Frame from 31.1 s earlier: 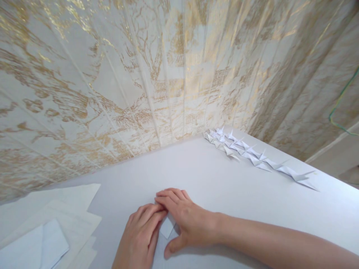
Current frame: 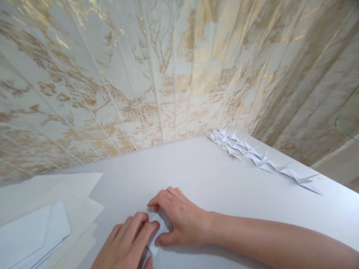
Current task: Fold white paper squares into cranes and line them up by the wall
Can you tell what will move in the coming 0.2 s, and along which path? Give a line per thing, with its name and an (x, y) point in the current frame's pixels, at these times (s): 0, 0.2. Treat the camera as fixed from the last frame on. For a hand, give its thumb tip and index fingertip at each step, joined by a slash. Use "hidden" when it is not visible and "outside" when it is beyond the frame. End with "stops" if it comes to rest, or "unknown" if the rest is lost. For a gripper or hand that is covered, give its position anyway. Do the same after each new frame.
right hand: (156, 249)/(150, 213) (159, 261)/(146, 211)

